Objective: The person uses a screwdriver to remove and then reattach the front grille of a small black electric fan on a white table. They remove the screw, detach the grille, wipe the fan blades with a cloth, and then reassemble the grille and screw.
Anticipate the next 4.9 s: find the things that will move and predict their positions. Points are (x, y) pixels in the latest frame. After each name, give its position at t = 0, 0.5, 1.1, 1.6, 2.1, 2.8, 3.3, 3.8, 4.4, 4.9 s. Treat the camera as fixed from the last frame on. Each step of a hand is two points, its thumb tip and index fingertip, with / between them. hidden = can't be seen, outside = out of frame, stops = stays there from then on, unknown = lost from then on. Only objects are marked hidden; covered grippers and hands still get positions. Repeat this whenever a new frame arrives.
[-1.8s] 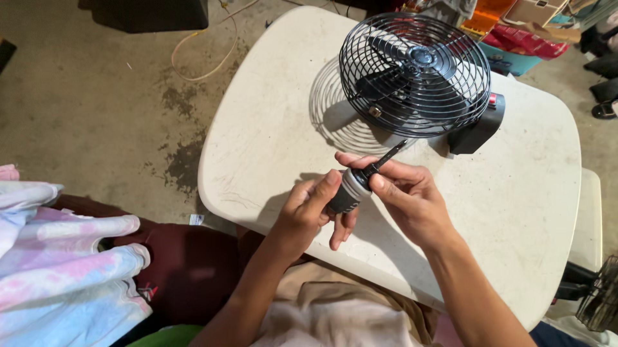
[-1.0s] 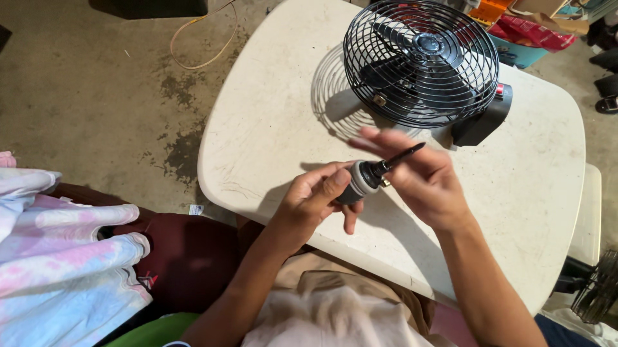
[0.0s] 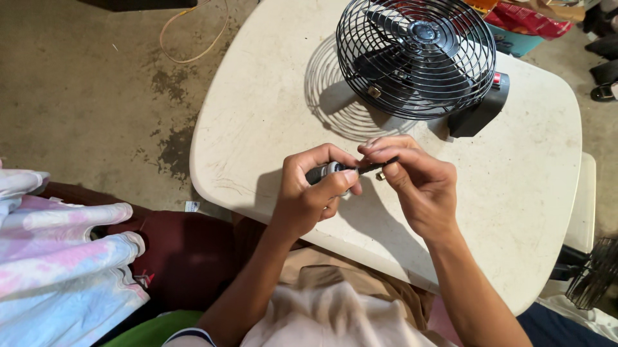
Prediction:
stubby grey and black screwdriver: (334, 172) (331, 174) (332, 178) (334, 175) (333, 173) (324, 115) (326, 108) (325, 94) (331, 97) (337, 96)
small black electric fan: (420, 62) (420, 62) (420, 62) (420, 62) (420, 62) (420, 62) (421, 41) (418, 43) (425, 44) (435, 40)
left hand: (351, 174)/(357, 170) (347, 176)/(351, 174) (343, 177)/(354, 175) (351, 181)/(363, 166) (350, 176)/(358, 172) (342, 123)/(326, 90) (346, 114)/(323, 80) (342, 100)/(317, 69) (345, 116)/(346, 66) (354, 125)/(354, 105)
right hand: (385, 167)/(374, 158) (369, 176)/(359, 166) (369, 177)/(361, 172) (375, 170)/(365, 165) (380, 168)/(368, 158) (389, 102)/(423, 44) (366, 118)/(387, 46) (376, 110)/(381, 54) (376, 106)/(381, 50) (375, 109)/(382, 48)

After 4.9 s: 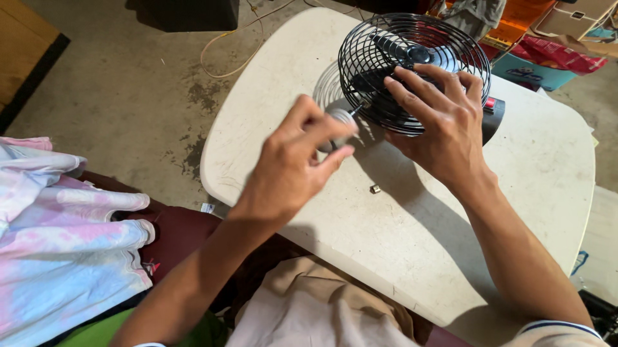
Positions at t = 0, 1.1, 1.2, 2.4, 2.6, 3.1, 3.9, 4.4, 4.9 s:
stubby grey and black screwdriver: (340, 125) (344, 119) (340, 117) (339, 107) (340, 107) (338, 106) (336, 109) (343, 113) (338, 112)
small black electric fan: (418, 78) (426, 78) (426, 78) (429, 79) (432, 79) (434, 78) (455, 76) (456, 74) (450, 76)
left hand: (357, 152)/(356, 133) (327, 140)/(364, 125) (324, 136)/(361, 125) (340, 130)/(350, 82) (332, 130)/(347, 81) (336, 152)/(355, 116) (342, 112)/(328, 95) (350, 136)/(358, 96) (337, 134)/(354, 84)
right hand: (385, 134)/(387, 78) (385, 132)/(388, 76) (385, 133)/(389, 75) (386, 132)/(390, 72) (386, 133)/(389, 73) (387, 132)/(392, 71) stops

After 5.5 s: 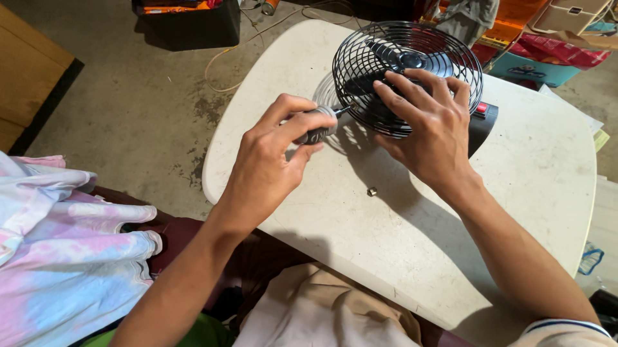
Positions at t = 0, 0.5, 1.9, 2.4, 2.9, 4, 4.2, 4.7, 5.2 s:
stubby grey and black screwdriver: (321, 123) (315, 124) (314, 129) (314, 128) (318, 129) (313, 123) (306, 118) (285, 128) (305, 110)
small black electric fan: (410, 84) (409, 84) (409, 83) (415, 88) (414, 93) (409, 92) (405, 92) (398, 97) (400, 95)
left hand: (325, 146)/(336, 118) (315, 112)/(311, 113) (332, 141)/(311, 116) (329, 139)/(310, 111) (336, 145)/(314, 112) (306, 99)/(296, 154) (292, 84)/(286, 147) (270, 113)/(287, 140) (310, 118)/(312, 96)
right hand: (377, 136)/(376, 82) (375, 136)/(374, 84) (370, 135)/(372, 82) (340, 139)/(326, 115) (344, 139)/(328, 110) (420, 78)/(436, 43) (415, 78)/(435, 43) (406, 85)/(427, 49) (414, 75)/(431, 46)

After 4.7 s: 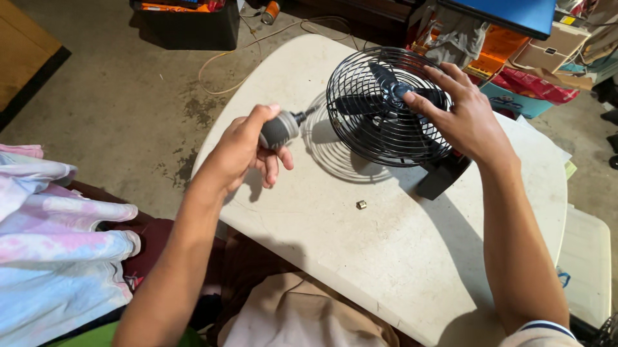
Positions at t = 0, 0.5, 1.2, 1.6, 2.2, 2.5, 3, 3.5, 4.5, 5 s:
stubby grey and black screwdriver: (284, 127) (307, 112) (330, 128) (330, 131) (331, 132) (328, 137) (296, 134) (305, 146) (317, 171) (315, 178)
left hand: (271, 111)/(284, 140) (312, 121)/(314, 99) (355, 137)/(330, 108) (362, 142)/(332, 115) (362, 137)/(335, 116) (353, 135)/(327, 118) (321, 133)/(299, 117) (322, 162)/(315, 125) (326, 196)/(321, 153) (326, 204)/(323, 163)
right hand: (406, 100)/(427, 69) (414, 92)/(431, 67) (417, 89)/(433, 71) (417, 88)/(434, 70) (419, 86)/(434, 70) (418, 86)/(434, 68) (416, 85)/(433, 67) (421, 72)/(437, 50) (342, 186)/(348, 160) (340, 177)/(342, 167)

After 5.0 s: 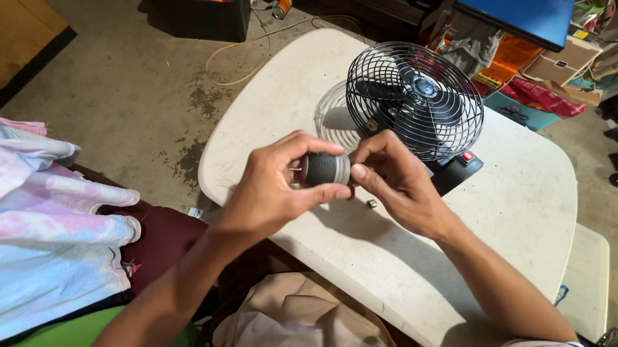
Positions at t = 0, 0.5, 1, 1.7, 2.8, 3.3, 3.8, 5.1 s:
stubby grey and black screwdriver: (334, 169) (328, 134) (333, 126) (350, 126) (347, 114) (357, 115) (351, 105) (345, 108)
left hand: (346, 195)/(345, 154) (334, 153)/(332, 121) (340, 143)/(341, 110) (359, 145)/(354, 114) (323, 121)/(370, 96) (343, 127)/(381, 103) (359, 118)/(355, 44) (362, 121)/(349, 96)
right hand: (357, 171)/(360, 161) (464, 72)/(469, 67) (464, 66)/(448, 76) (447, 76)/(446, 74) (445, 73)/(455, 72) (446, 74)/(445, 73) (445, 74)/(445, 76) (444, 77)/(450, 76)

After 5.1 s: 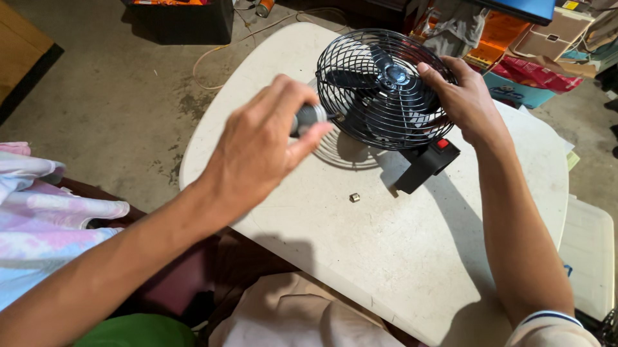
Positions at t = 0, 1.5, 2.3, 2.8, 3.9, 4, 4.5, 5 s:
stubby grey and black screwdriver: hidden (267, 136) (413, 41) (434, 48) (272, 155) (276, 161) (277, 190) (277, 190)
small black electric fan: (386, 96) (393, 102) (413, 120) (417, 123) (481, 127) (491, 138) (476, 149) (461, 142)
small metal grille clip: (354, 198) (354, 198) (354, 198) (354, 198) (354, 198) (354, 198) (365, 195) (350, 171)
left hand: (332, 128)/(314, 105) (312, 157)/(321, 134) (399, 83)/(431, 21) (419, 95)/(431, 45) (282, 146)/(271, 128) (288, 151)/(281, 132) (363, 201)/(364, 186) (342, 169)/(344, 166)
right hand: (422, 68)/(431, 65) (426, 77)/(432, 73) (430, 83)/(416, 102) (433, 85)/(418, 97) (536, 149)/(510, 142) (531, 172)/(497, 161) (474, 201)/(437, 185) (393, 265)/(381, 264)

